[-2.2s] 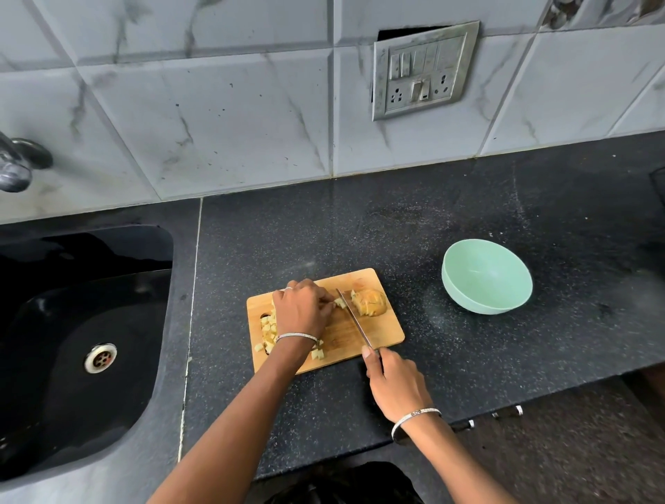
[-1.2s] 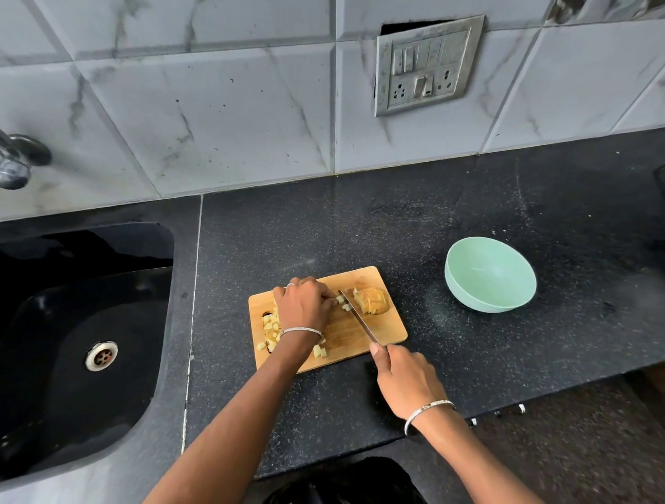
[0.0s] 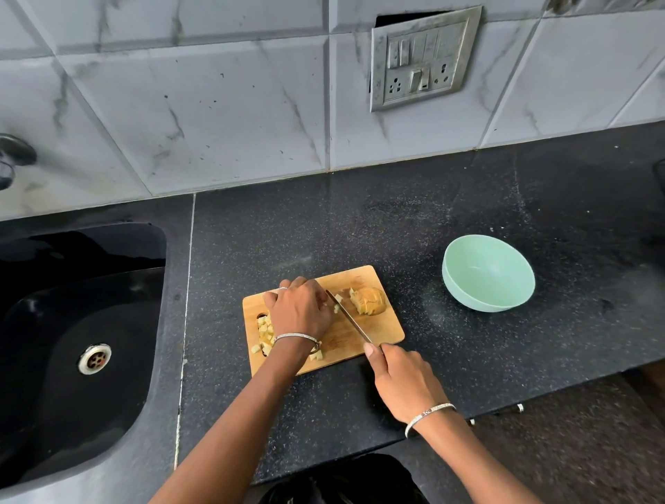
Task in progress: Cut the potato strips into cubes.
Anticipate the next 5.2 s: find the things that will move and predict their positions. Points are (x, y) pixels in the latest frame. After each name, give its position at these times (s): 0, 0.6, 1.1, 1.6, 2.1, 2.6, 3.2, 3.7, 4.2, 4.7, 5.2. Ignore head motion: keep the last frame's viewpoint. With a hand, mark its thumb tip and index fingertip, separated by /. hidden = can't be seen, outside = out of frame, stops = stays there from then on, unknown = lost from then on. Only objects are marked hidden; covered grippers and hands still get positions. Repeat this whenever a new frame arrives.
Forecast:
small kitchen knife: (359, 330) (350, 323) (349, 322) (374, 308) (367, 312) (356, 317) (364, 312) (379, 307) (389, 311) (388, 312) (363, 332)
bunch of potato strips: (335, 308) (324, 289) (320, 295) (307, 312) hidden hidden hidden hidden hidden hidden hidden
potato slice: hidden hidden hidden hidden hidden hidden hidden hidden (355, 300) (353, 302) (335, 310)
left hand: (322, 298)/(323, 298) (326, 297)/(330, 291) (320, 293)/(329, 289) (310, 294)/(308, 291) (329, 286)/(333, 285) (320, 295)/(323, 293) (329, 302)/(330, 292) (327, 301)/(315, 296) (367, 308)/(359, 288) (356, 310)/(349, 294) (337, 317)/(332, 297)
right hand: (370, 341)/(380, 369) (359, 336)/(369, 370) (358, 329)/(361, 368) (378, 316)/(377, 350) (371, 322)/(373, 357) (359, 328)/(364, 363) (366, 324)/(367, 357) (381, 319)/(380, 353) (391, 324)/(389, 356) (390, 324)/(389, 356) (371, 343)/(374, 369)

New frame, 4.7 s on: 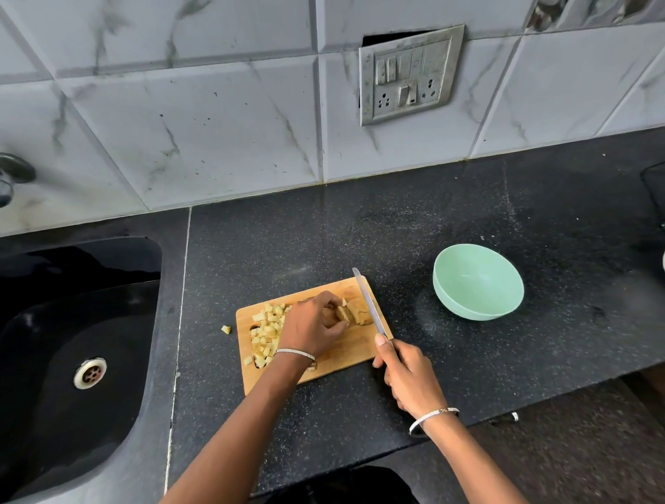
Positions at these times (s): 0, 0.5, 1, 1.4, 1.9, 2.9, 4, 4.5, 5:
small kitchen knife: (378, 322) (355, 342) (351, 347) (345, 340) (358, 341) (340, 348) (369, 347) (332, 358) (340, 354)
potato slice: (344, 313) (327, 321) (328, 321) (326, 323) (328, 321) (327, 321) (328, 321) (307, 333) (307, 333)
left hand: (347, 321)/(340, 305) (329, 328)/(324, 308) (331, 326)/(325, 308) (330, 327)/(324, 310) (333, 331)/(322, 311) (324, 330)/(320, 318) (311, 329)/(305, 321) (296, 322)/(296, 320) (311, 346)/(308, 329)
right hand: (380, 335)/(379, 367) (362, 354)/(366, 380) (356, 356)/(361, 378) (350, 348)/(357, 370) (367, 352)/(374, 375) (344, 357)/(354, 376) (381, 358)/(395, 381) (338, 368)/(346, 396) (348, 364)/(358, 392)

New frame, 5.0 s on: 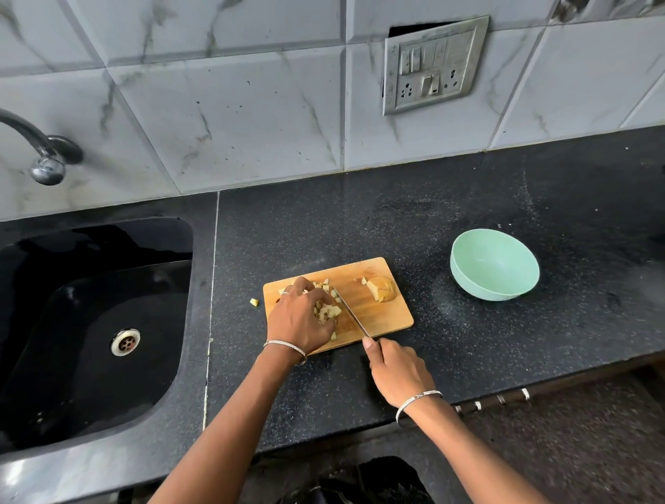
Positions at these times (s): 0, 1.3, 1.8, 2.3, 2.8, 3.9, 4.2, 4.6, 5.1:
small kitchen knife: (361, 326) (395, 302) (398, 306) (376, 314) (378, 313) (404, 306) (410, 312) (410, 310) (403, 315)
left hand: (334, 318)/(330, 303) (355, 275)/(363, 269) (352, 280)/(349, 281) (347, 278)/(348, 280) (348, 279)/(348, 284) (349, 285)/(361, 285) (335, 294)/(328, 307) (383, 294)/(376, 276) (384, 298)/(373, 286)
right hand: (368, 334)/(376, 361) (399, 311)/(393, 341) (404, 318)/(400, 348) (382, 322)/(384, 346) (384, 321)/(388, 344) (410, 317)/(409, 346) (415, 322)/(415, 351) (417, 322)/(415, 350) (411, 325)/(411, 354)

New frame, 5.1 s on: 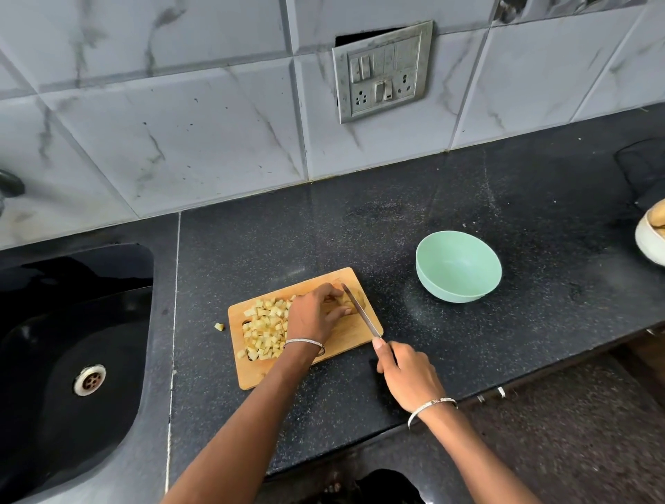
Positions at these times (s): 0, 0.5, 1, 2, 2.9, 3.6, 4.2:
small kitchen knife: (371, 325) (368, 323) (352, 327) (366, 346) (344, 328) (342, 336) (350, 324)
left hand: (352, 309)/(341, 297) (338, 320)/(328, 295) (339, 316)/(331, 291) (338, 320)/(328, 297) (331, 316)/(325, 301) (327, 317)/(323, 307) (329, 315)/(321, 299)
right hand: (378, 336)/(382, 365) (375, 334)/(376, 364) (359, 334)/(359, 363) (379, 355)/(390, 377) (352, 333)/(358, 358) (350, 346)/(360, 365) (357, 331)/(365, 350)

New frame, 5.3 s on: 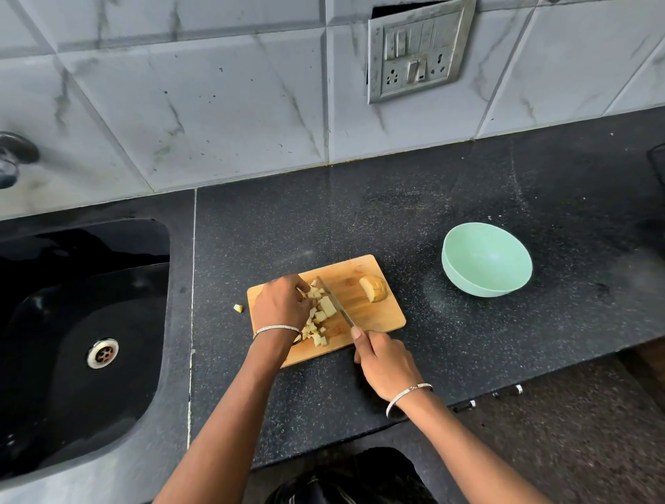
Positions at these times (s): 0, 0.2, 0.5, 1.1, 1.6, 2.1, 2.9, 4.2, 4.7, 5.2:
small kitchen knife: (347, 317) (355, 319) (346, 322) (393, 302) (395, 307) (397, 305) (372, 310) (373, 317) (369, 315) (380, 333)
left hand: (313, 297)/(307, 290) (322, 307)/(312, 288) (325, 312)/(317, 293) (374, 293)/(366, 272) (378, 296)/(368, 281) (362, 309)/(350, 281) (359, 302)/(351, 279) (354, 302)/(349, 280) (355, 302)/(349, 285) (354, 302)/(352, 284)
right hand: (355, 324)/(359, 358) (362, 327)/(366, 353) (354, 326)/(356, 365) (399, 313)/(394, 345) (403, 317)/(399, 349) (404, 316)/(398, 345) (379, 317)/(382, 339) (383, 323)/(385, 347) (376, 323)/(381, 342) (388, 344)/(395, 364)

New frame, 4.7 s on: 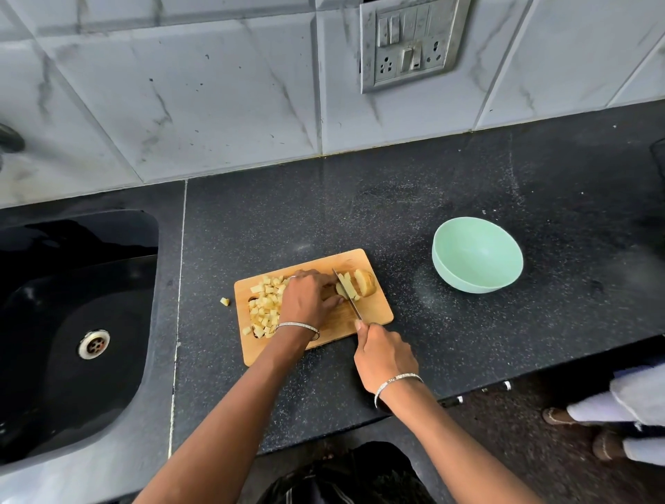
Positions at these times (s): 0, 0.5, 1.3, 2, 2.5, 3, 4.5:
small kitchen knife: (355, 310) (366, 328) (366, 313) (332, 312) (334, 317) (365, 293) (378, 304)
potato slice: (346, 287) (347, 288) (346, 287) (312, 301) (309, 306) (315, 306) hidden
left hand: (342, 297)/(337, 279) (342, 297)/(340, 279) (346, 293)/(338, 271) (310, 287)/(305, 272) (313, 282)/(311, 269) (317, 272)/(315, 265) (357, 296)/(344, 274)
right hand: (361, 318)/(367, 337) (373, 340)/(381, 360) (370, 321)/(373, 344) (336, 319)/(345, 351) (340, 319)/(343, 356) (369, 298)/(371, 333) (384, 313)/(385, 351)

